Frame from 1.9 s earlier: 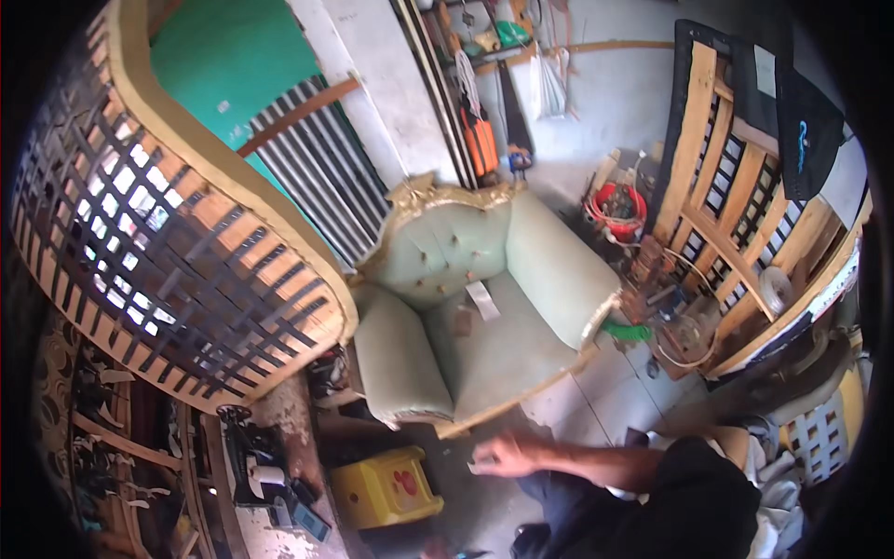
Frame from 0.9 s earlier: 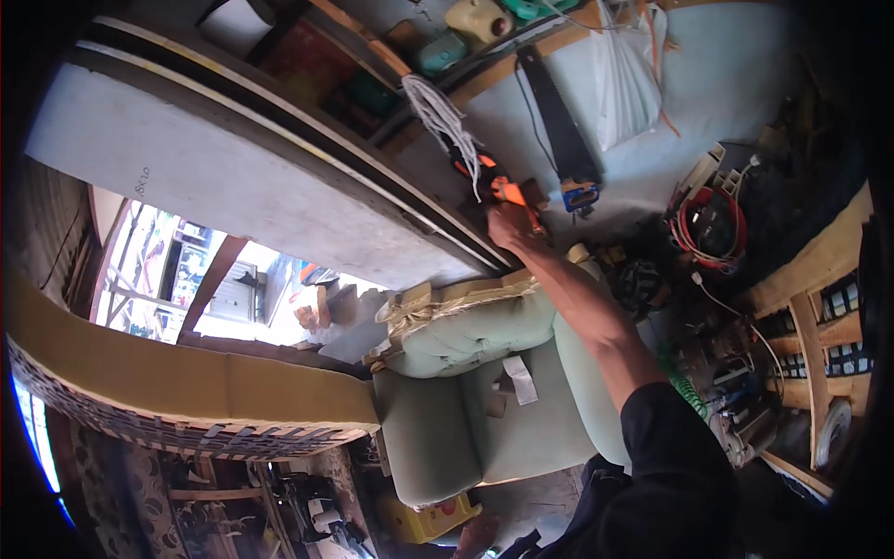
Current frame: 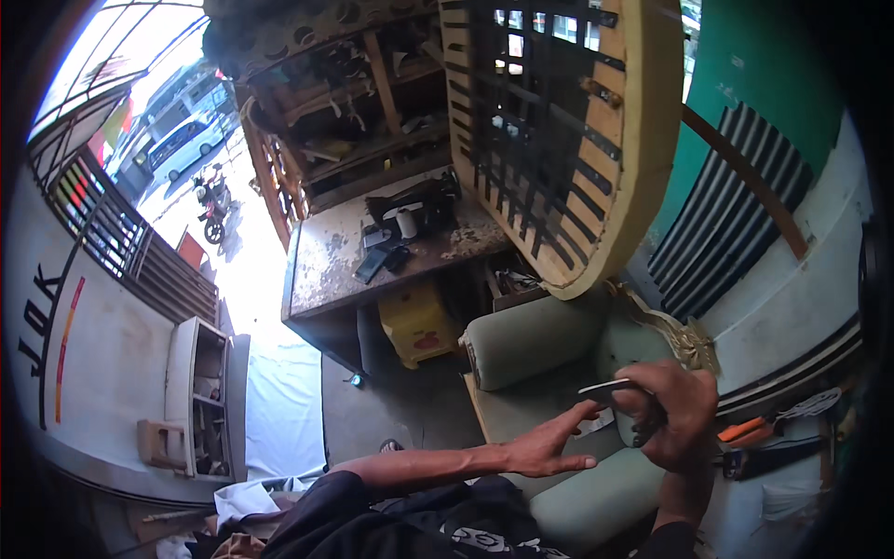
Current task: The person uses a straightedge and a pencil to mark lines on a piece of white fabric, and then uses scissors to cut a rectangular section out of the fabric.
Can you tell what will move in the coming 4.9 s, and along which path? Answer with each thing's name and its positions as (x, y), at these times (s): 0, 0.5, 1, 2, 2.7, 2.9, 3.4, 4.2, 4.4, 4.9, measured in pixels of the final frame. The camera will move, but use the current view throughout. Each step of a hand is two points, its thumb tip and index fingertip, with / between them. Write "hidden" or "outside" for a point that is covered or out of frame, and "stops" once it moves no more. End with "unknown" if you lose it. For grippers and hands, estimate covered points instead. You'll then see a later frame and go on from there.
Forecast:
long metal straightedge: (631, 423) (256, 414) (231, 412) (324, 385) (325, 390) (326, 394) (326, 391) (322, 377) stops
black marking pen: (605, 386) (266, 386) (268, 368) (325, 334) (321, 331) (322, 332) (322, 330) (319, 333) (318, 337) (302, 413)
left hand: (593, 460)/(601, 410) (224, 404)/(236, 406) (192, 443)/(197, 442) (310, 429)/(312, 429) (319, 428)/(326, 430) (319, 429)/(326, 429) (319, 426)/(327, 426) (327, 395)/(316, 397) (329, 397)/(317, 398) (325, 387)/(313, 393)
right hand: (620, 391)/(627, 376) (263, 395)/(263, 386) (255, 356)/(269, 368) (322, 341)/(326, 340) (317, 338)/(319, 329) (319, 338)/(319, 330) (319, 336)/(320, 327) (316, 338)/(317, 330) (315, 342)/(315, 333) (299, 414)/(304, 416)

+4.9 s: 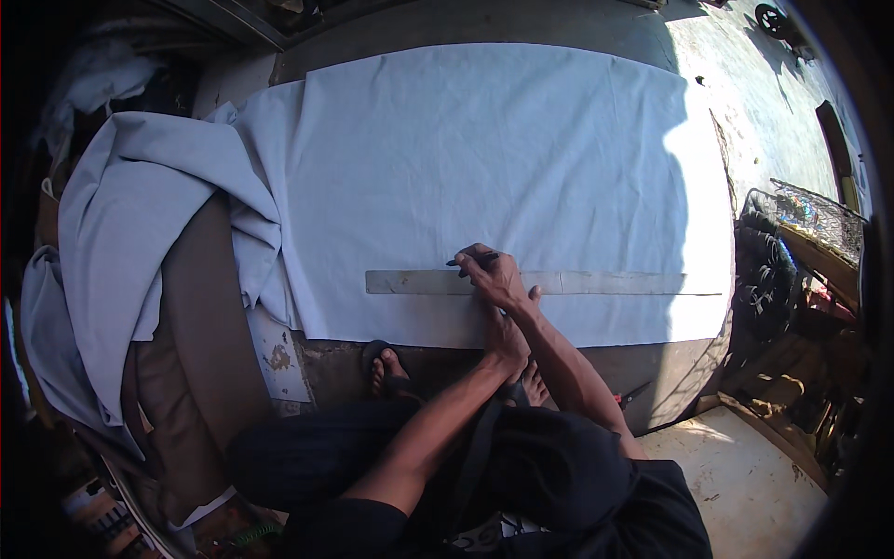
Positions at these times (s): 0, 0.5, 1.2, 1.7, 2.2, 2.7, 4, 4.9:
long metal straightedge: (552, 282) (552, 282) (552, 282) (552, 282) (552, 282) (568, 281) (575, 285) (568, 286)
black marking pen: (468, 260) (463, 267) (652, 270) (726, 279) (730, 279) (711, 280) (724, 282) (713, 280)
left hand: (543, 327)/(533, 286) (545, 329)/(544, 289) (524, 329)/(524, 287) unknown
right hand: (462, 255)/(462, 260) (455, 269)/(452, 264) (657, 268)/(649, 267) (725, 276)/(720, 277) (726, 273)/(735, 270) (705, 283)/(719, 272) (721, 271)/(725, 275) (711, 276)/(700, 284)

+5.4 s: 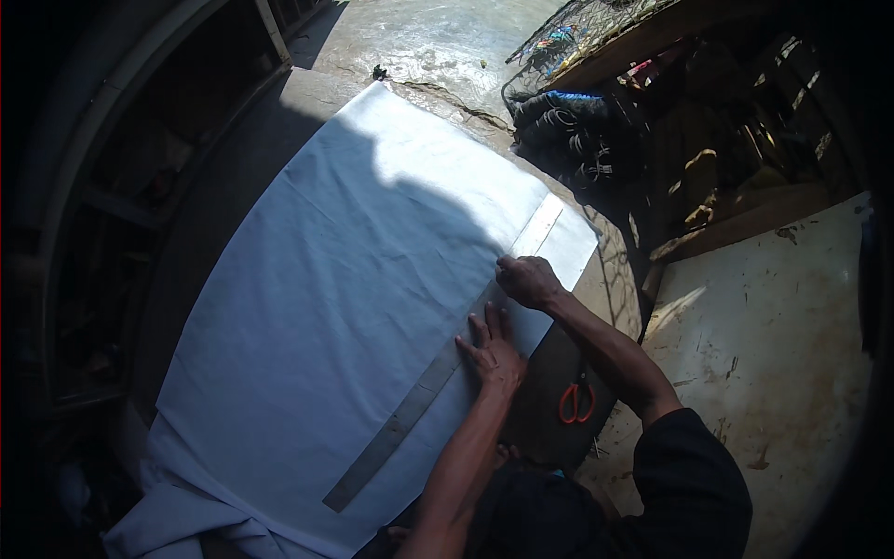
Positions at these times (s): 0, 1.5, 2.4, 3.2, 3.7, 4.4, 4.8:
long metal straightedge: (440, 372) (316, 323) hidden (261, 320) stops
black marking pen: (504, 263) hidden (598, 353) (607, 354) stops
orange-handled scissors: (577, 394) (577, 394) (577, 394) (633, 341) (568, 254) (531, 236) (522, 226)
large white fabric sheet: (356, 307) (373, 332) hidden (339, 321) stops
left hand: (521, 354)/(499, 309) (295, 438)/(272, 435) unknown
right hand: (500, 268)/(505, 267) (507, 326)/(514, 297) (593, 356)/(607, 337) (620, 351)/(634, 335) (565, 276)/(592, 255) (550, 247)/(549, 228) (540, 235)/(538, 212)

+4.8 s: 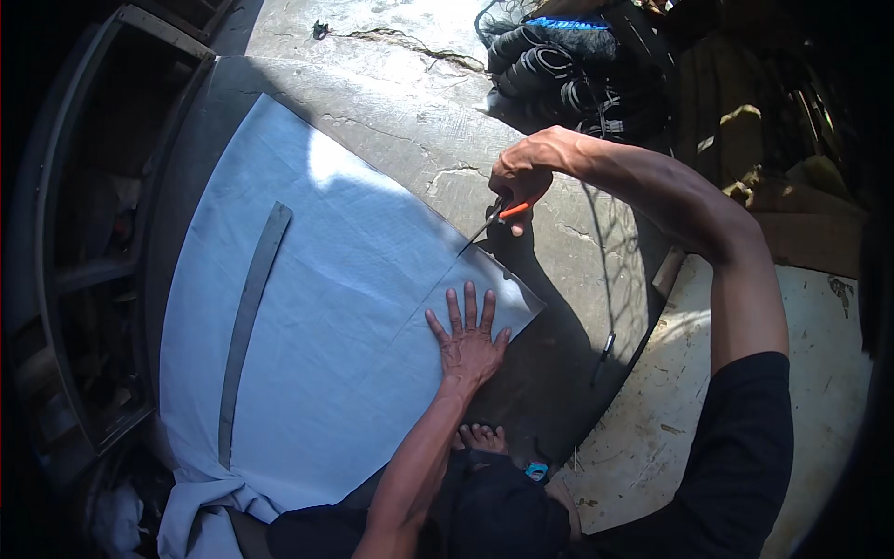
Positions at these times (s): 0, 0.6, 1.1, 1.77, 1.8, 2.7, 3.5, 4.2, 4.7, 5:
orange-handled scissors: (494, 217) (493, 222) (497, 221) (496, 225) (495, 225) (480, 243) (471, 255) (455, 274) (450, 285) (440, 293)
right hand: (515, 234)/(518, 192) (519, 237)/(525, 196) (519, 233)/(526, 199) (519, 238)/(523, 204) (520, 239)/(523, 205) (505, 255)/(510, 221) (491, 253)/(495, 231) (472, 270)/(466, 256) (470, 285)/(469, 267) (458, 285)/(460, 270)

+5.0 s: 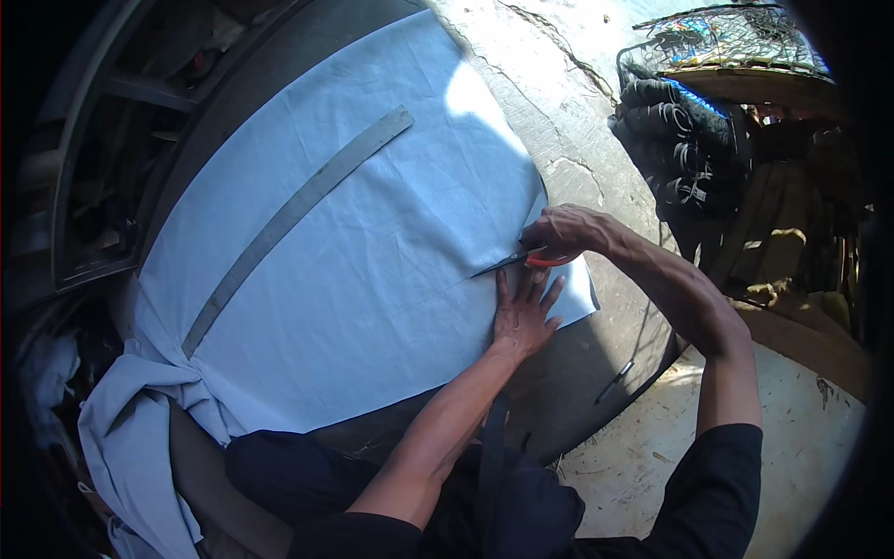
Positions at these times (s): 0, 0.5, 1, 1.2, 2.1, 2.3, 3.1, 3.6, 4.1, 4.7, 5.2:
orange-handled scissors: (520, 259) (505, 265) (472, 283) (482, 279) (455, 291) (463, 285) (441, 295) (418, 311) (411, 311) (388, 318) (379, 325)
left hand: (560, 316)/(561, 277) (561, 316)/(562, 275) (558, 316)/(558, 277) (563, 316)/(563, 277) (513, 347)/(511, 309) (520, 345)/(518, 304) unknown
right hand: (534, 259)/(538, 247) (521, 267)/(521, 253) (482, 287)/(497, 265) (485, 283)/(500, 262) (463, 296)/(478, 277) (469, 290)/(482, 276) (445, 303)/(461, 282) (420, 335)/(443, 303) (412, 319)/(431, 301) (388, 339)/(415, 307) (382, 345)/(401, 313)

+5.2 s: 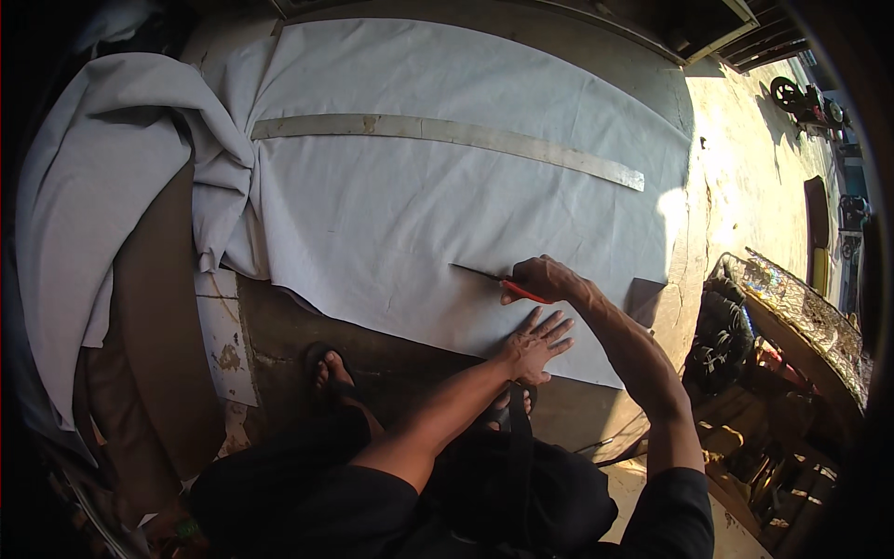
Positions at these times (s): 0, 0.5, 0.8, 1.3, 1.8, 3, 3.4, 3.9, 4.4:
orange-handled scissors: (503, 282) (490, 277) (477, 273) (464, 269) (446, 264) (400, 251) (381, 243) (371, 243) (600, 344)
left hand: (548, 377)/(572, 339) (542, 356)/(562, 323) (533, 355)/(546, 313) (533, 356)/(548, 313) (517, 340)/(528, 303) unknown
right hand: (501, 300)/(522, 288) (486, 296)/(505, 285) (473, 292)/(495, 280) (457, 286)/(484, 274) (441, 282)/(456, 269) (387, 266)/(407, 259) (364, 256)/(401, 252) (349, 257)/(373, 247) (586, 347)/(601, 361)

